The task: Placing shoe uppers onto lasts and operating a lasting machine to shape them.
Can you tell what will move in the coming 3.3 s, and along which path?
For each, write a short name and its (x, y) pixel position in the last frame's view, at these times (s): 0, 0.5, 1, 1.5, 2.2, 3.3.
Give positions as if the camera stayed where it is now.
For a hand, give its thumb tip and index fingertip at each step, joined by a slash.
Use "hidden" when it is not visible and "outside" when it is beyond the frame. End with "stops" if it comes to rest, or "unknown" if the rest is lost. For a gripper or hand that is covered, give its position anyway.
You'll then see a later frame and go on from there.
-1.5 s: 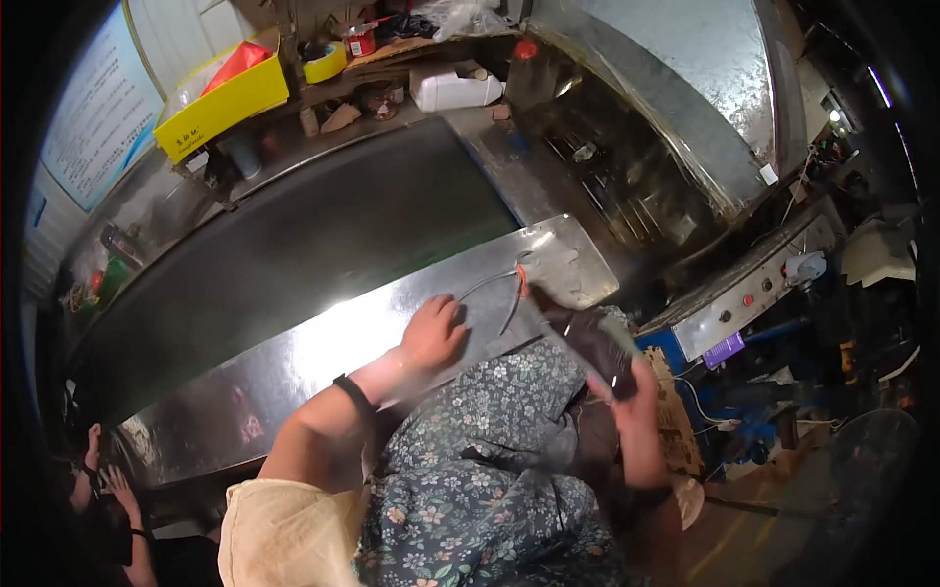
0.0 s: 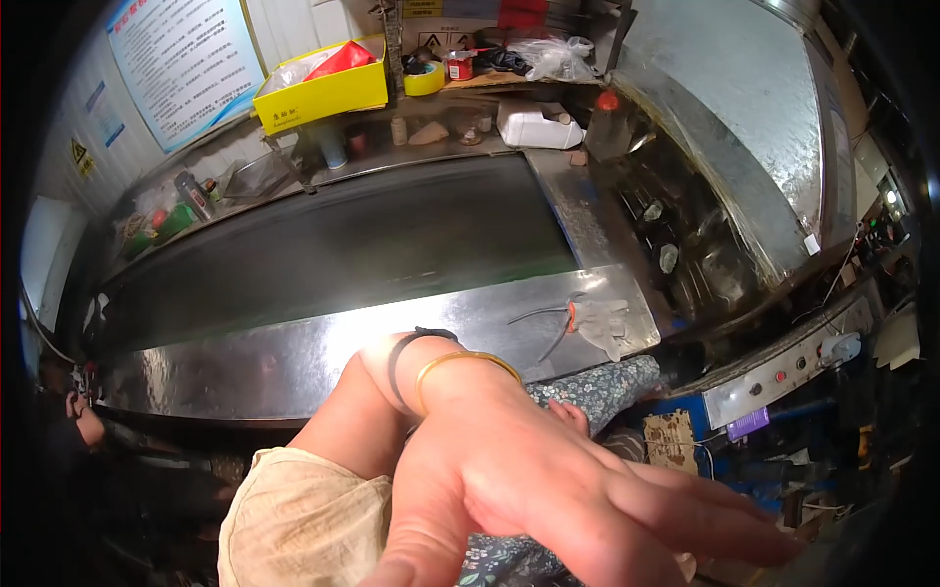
left hand: (446, 567)/outside (635, 401)/(708, 395) (624, 415)/(683, 383) (633, 422)/(686, 389) (627, 427)/(647, 402) (586, 332)/(623, 367)
right hand: (545, 424)/(543, 414) (547, 427)/(545, 412) (546, 426)/(544, 412) (546, 427)/(545, 413) (589, 436)/(598, 394) (595, 471)/(594, 456)

